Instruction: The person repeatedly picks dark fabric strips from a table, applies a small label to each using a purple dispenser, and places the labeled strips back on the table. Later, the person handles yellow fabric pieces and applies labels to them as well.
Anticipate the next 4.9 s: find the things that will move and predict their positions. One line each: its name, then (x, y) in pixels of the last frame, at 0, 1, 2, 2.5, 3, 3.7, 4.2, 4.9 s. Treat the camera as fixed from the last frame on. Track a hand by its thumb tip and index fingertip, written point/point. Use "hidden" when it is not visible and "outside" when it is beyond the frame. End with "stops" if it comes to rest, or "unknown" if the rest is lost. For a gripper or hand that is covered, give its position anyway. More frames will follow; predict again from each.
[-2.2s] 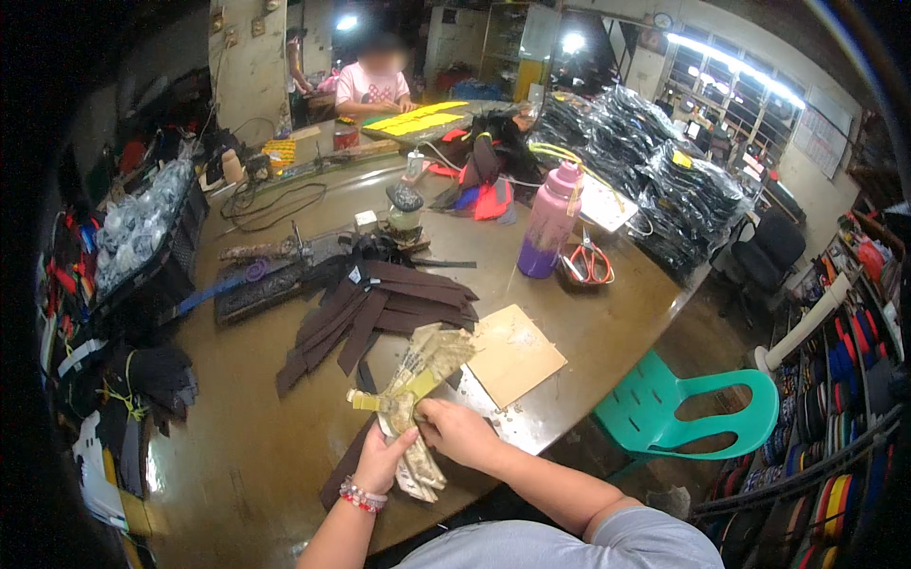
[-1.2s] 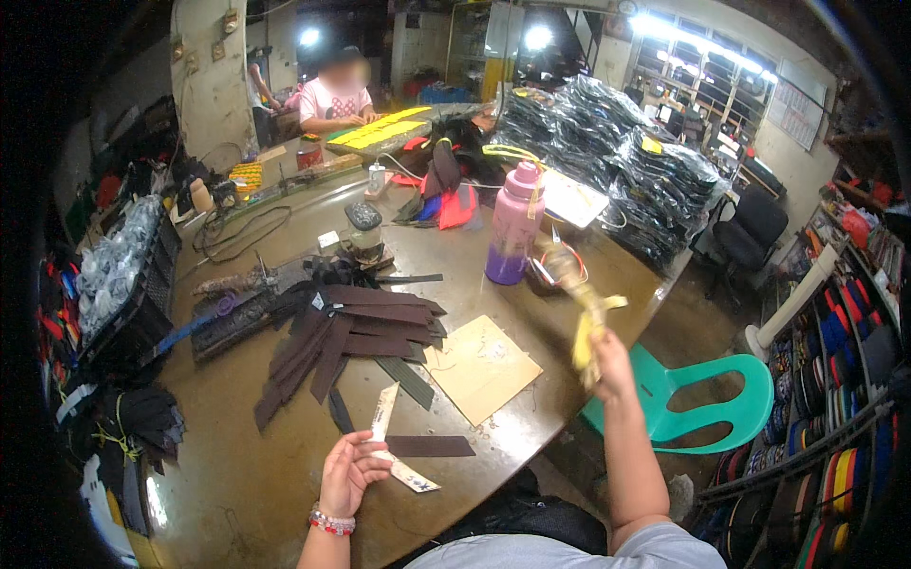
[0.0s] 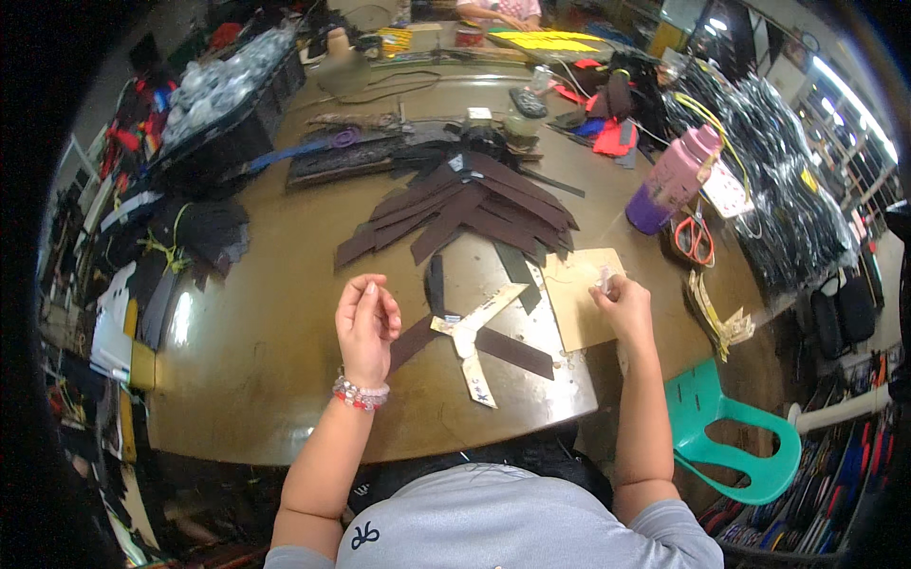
Y-shaped yellow and cream template: (464, 331) (467, 275) (440, 307) (445, 320) (446, 321) (441, 316) (437, 320) (430, 322)
white marking pen: (604, 280) (521, 271) (468, 321) (478, 283) (473, 279) (472, 275) (549, 344) (472, 322)
left hand: (368, 285)/(382, 287) (321, 259)/(332, 253) (428, 325)/(427, 322) (437, 300)/(427, 297) (441, 304)/(437, 285) (454, 348)/(454, 345) (497, 348)/(463, 342) (404, 368)/(409, 350)
right hand: (595, 283)/(605, 291) (493, 286)/(489, 266) (466, 324)/(453, 298) (464, 276)/(457, 291) (455, 284)/(459, 285) (460, 267)/(448, 281) (537, 342)/(529, 340) (456, 323)/(453, 312)

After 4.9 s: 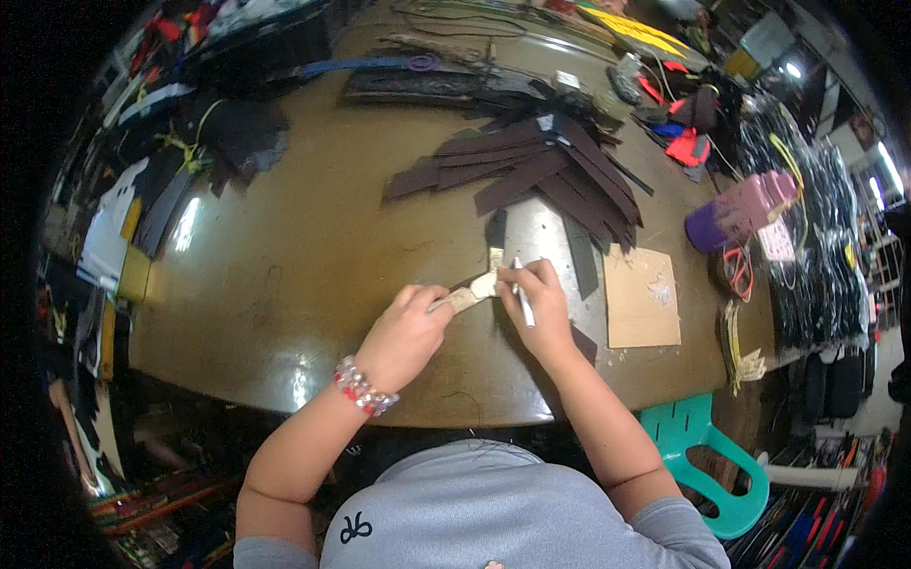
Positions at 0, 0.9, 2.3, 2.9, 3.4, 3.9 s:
Y-shaped yellow and cream template: (485, 284) (493, 296) (591, 330) (514, 287) (502, 282) (503, 289)
white marking pen: (522, 293) (471, 277) (630, 348) (553, 316) (529, 302) (559, 260)
brown Y-shaped fabric strap: hidden hidden (505, 290) (512, 272) (501, 287) (501, 287)
left hand: (441, 327)/(450, 309) (487, 349)/(469, 304) (497, 246)/(500, 213) (497, 260)/(491, 246) (490, 301)/(489, 279) (495, 267)/(482, 242)
right hand: (504, 290)/(505, 277) (437, 276)/(444, 284) (583, 345)/(580, 336) (532, 306)/(536, 285) (507, 303)/(516, 280) (545, 239)/(540, 261)

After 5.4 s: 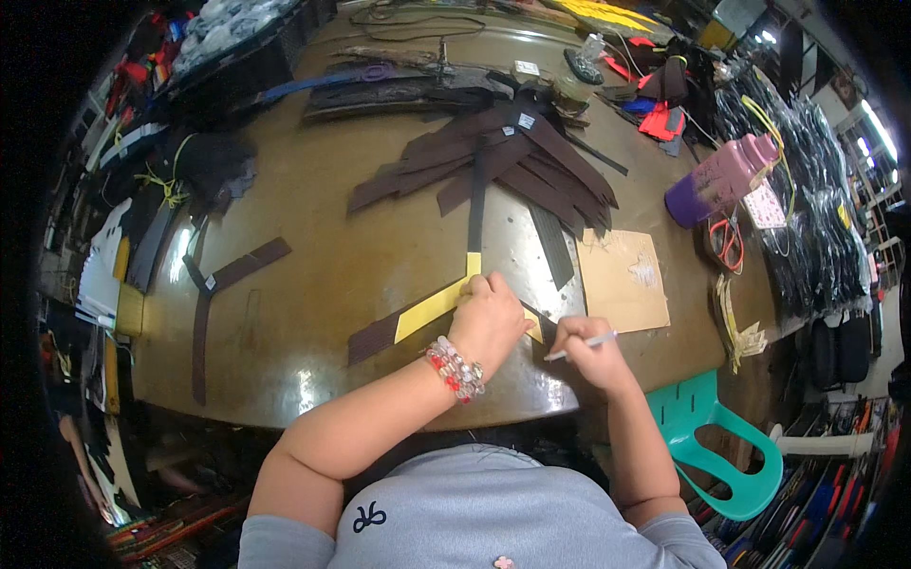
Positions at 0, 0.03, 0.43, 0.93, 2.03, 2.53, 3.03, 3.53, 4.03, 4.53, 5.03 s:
Y-shaped yellow and cream template: (471, 283) (471, 283) (469, 287) (496, 287) (210, 285) (510, 280) (476, 287) (479, 276) (481, 293) (484, 294) (471, 286)
white marking pen: (582, 346) (581, 338) (498, 303) (428, 305) (573, 150) (549, 343) (509, 285) (511, 306) (538, 250) (523, 260) (587, 308)
brown Y-shaped fabric strap: (461, 286) (461, 286) (461, 286) (461, 286) (210, 277) (201, 287) stops
brown Y-shaped fabric strap: hidden hidden hidden hidden (502, 130) (474, 294) stops
left hand: (517, 323)/(487, 308) (518, 319)/(488, 306) (413, 334)/(427, 312) (471, 374)/(453, 334) (199, 316)/(187, 315) (507, 348)/(502, 324) (456, 309)/(445, 285) (467, 308)/(462, 291) (473, 269)/(464, 253) (475, 263)/(466, 243) (520, 328)/(491, 318)
right hand: (556, 327)/(547, 329) (552, 325)/(543, 329) (477, 293)/(479, 284) (401, 303)/(425, 309) (547, 154)/(546, 135) (513, 306)/(519, 281) (486, 285)/(496, 281) (491, 311)/(491, 282) (521, 229)/(518, 245) (498, 253)/(502, 253) (565, 283)/(563, 306)

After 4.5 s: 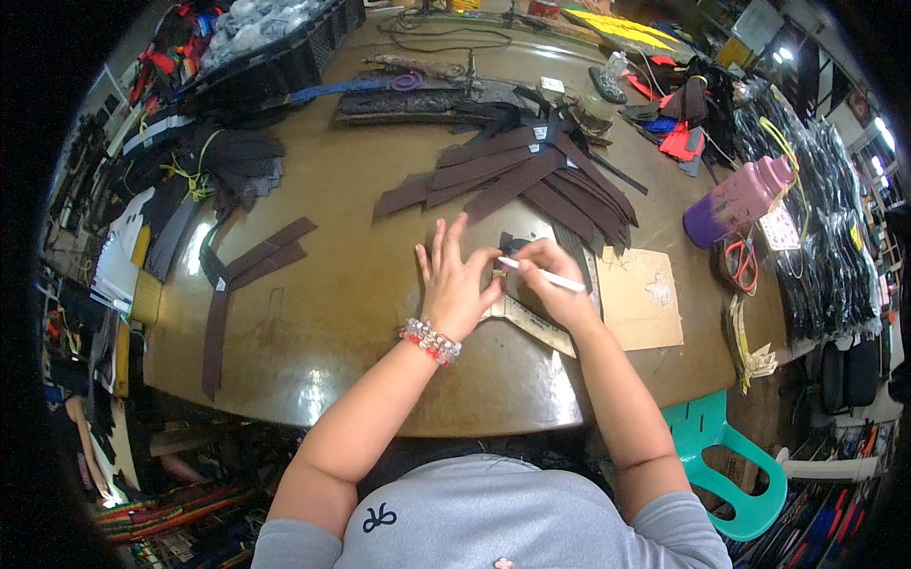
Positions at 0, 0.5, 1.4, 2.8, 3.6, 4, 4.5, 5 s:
Y-shaped yellow and cream template: (504, 306) (491, 298) (496, 304) hidden (570, 273) (509, 378) (510, 306) (494, 301)
white marking pen: (544, 275) (604, 324) (539, 317) (576, 135) (601, 326) (545, 328) (563, 318) (529, 307)
brown Y-shaped fabric strap: (508, 294) (508, 294) (508, 294) (395, 274) (228, 279) stops
brown Y-shaped fabric strap: hidden hidden hidden (531, 141) (506, 328) (495, 310) (504, 310) (504, 310)
left hand: (497, 275)/(489, 256) (538, 340)/(510, 330) (445, 357)/(444, 345) (378, 294)/(370, 281) (491, 330)/(500, 265) (488, 334)/(468, 338) (482, 330)/(475, 316) (489, 320)/(482, 292)
right hand: (520, 267)/(524, 267) (584, 299)/(581, 321) (516, 302)/(515, 296) (554, 126)/(555, 110) (560, 289)/(567, 283) (517, 307)/(518, 297) (531, 310)/(531, 290) (503, 318)/(512, 292)

